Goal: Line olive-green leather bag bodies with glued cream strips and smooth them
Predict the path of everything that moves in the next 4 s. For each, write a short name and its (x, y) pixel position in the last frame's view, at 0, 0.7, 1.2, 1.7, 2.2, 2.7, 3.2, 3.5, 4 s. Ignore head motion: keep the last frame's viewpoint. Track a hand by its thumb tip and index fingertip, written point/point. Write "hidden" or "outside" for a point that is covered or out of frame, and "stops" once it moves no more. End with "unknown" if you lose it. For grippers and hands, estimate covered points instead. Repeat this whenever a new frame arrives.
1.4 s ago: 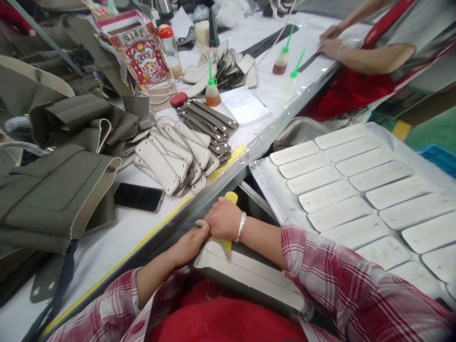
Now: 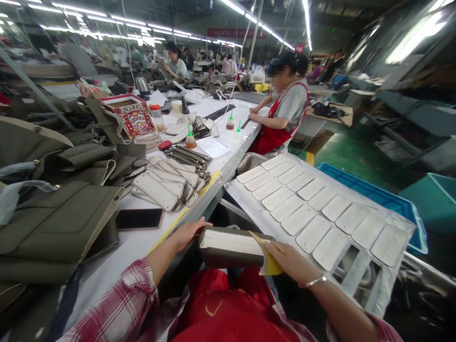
yellow plastic scraper: (269, 257) (253, 282) (250, 274) (232, 281) (210, 287) (186, 278) (194, 270) stops
olive-green leather bag body: (232, 248) (238, 248) (240, 246) (240, 247) (239, 249) (236, 247) (238, 242) (238, 241) (241, 240)
left hand: (204, 220)/(213, 226) (208, 233)/(214, 227) (210, 233)/(218, 229) (202, 223)/(213, 225) (192, 225)/(211, 226) (190, 226)/(208, 224) (195, 222)/(210, 223) (196, 223)/(211, 223) (202, 220)/(214, 222)
right hand: (265, 241)/(265, 254) (254, 266)/(255, 275) (246, 265)/(244, 263) (230, 267)/(227, 262) (208, 272)/(210, 272) (195, 263)/(194, 261) (201, 254)/(195, 258) (202, 253)/(194, 259) (205, 251)/(195, 257)

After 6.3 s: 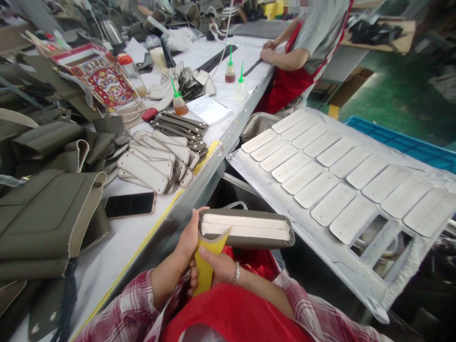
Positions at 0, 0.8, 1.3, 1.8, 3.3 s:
yellow plastic scraper: (206, 264) (218, 238) (223, 238) (226, 248) (231, 256)
olive-green leather bag body: (246, 229) (251, 225) (259, 227) (261, 231) (253, 233)
left hand: (195, 209)/(208, 208) (204, 205)/(210, 205) (229, 210)/(224, 205) (231, 198)/(224, 196) (221, 214)/(218, 205)
right hand: (203, 248)/(191, 264) (207, 245)/(202, 258) (207, 251)/(204, 255) (217, 255)/(214, 265) (221, 251)/(218, 279)

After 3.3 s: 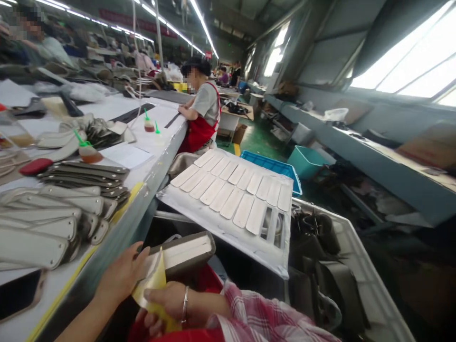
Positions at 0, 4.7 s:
yellow plastic scraper: (155, 288) (266, 247)
olive-green leather bag body: (182, 256) (173, 270)
left hand: (145, 252)/(142, 244) (129, 268)/(125, 282)
right hand: (144, 290)/(140, 321) (213, 242)/(218, 246)

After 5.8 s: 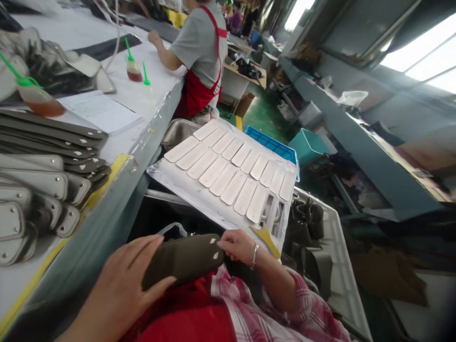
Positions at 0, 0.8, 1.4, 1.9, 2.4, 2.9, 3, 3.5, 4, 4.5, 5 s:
olive-green leather bag body: (182, 274) (165, 280) (172, 279) (172, 277) (168, 275) (170, 282) (172, 281) (169, 276) (173, 273) (175, 278) (159, 283)
olive-green base panel with metal studs: (178, 261) (165, 267) (172, 265) (174, 265) (173, 260) (171, 264) (172, 263) (169, 261) (173, 260) (175, 261) (164, 268)
right hand: (218, 243)/(222, 247) (223, 244)/(228, 250) (224, 243)/(231, 254) (224, 243)/(231, 253) (217, 240)/(225, 249) (213, 241)/(222, 251) (211, 242)/(222, 251) (209, 242)/(221, 250) (210, 242)/(223, 249) (211, 242)/(221, 250) (221, 245)/(227, 252)

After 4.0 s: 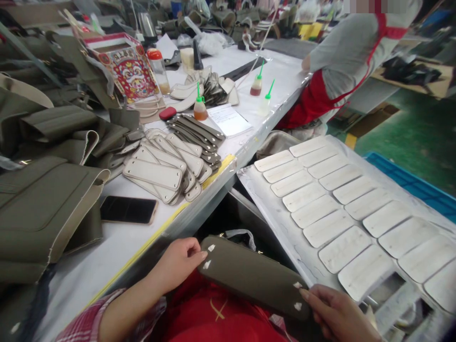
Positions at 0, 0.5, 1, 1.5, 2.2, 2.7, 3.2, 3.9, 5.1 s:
olive-green leather bag body: (252, 292) (253, 299) (242, 292) (252, 301) (252, 295) (246, 287) (255, 296) (231, 285) (243, 282)
olive-green base panel with metal studs: (254, 277) (256, 280) (248, 280) (255, 287) (256, 284) (258, 282) (257, 281) (241, 273) (244, 273)
left hand: (206, 252)/(197, 260) (206, 255)/(195, 258) (292, 321)/(307, 284) (307, 322)/(310, 294) (301, 324)/(310, 290) (301, 332)/(302, 277) (208, 252)/(198, 258) (203, 249)/(195, 257) (206, 252)/(195, 246)
right hand: (299, 289)/(311, 310) (300, 290)/(309, 310) (314, 304)/(320, 320) (317, 305)/(318, 319) (315, 305)/(319, 316) (309, 296)/(323, 313) (301, 290)/(316, 306) (228, 285)/(235, 247) (198, 273)/(211, 237)

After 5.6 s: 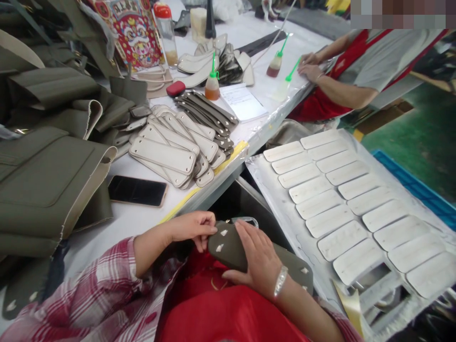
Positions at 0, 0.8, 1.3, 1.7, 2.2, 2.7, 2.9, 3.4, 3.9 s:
olive-green leather bag body: (249, 267) (252, 270) (256, 266) (250, 276) (262, 272) (262, 268) (261, 276) (264, 278) (256, 282)
left hand: (220, 230)/(212, 230) (222, 237)/(210, 245) (216, 235)/(205, 241) (221, 245)/(216, 222) (246, 281)/(257, 243) (251, 281)/(258, 244) (251, 283)/(256, 243) (258, 253)/(257, 239) (257, 253)/(254, 243)
right hand: (225, 273)/(237, 224) (237, 274)/(256, 233) (209, 260)/(225, 220) (239, 287)/(253, 233) (274, 293)/(283, 252) (271, 271)/(276, 248) (272, 289)/(280, 252) (274, 262)/(278, 251) (263, 274)/(271, 252)

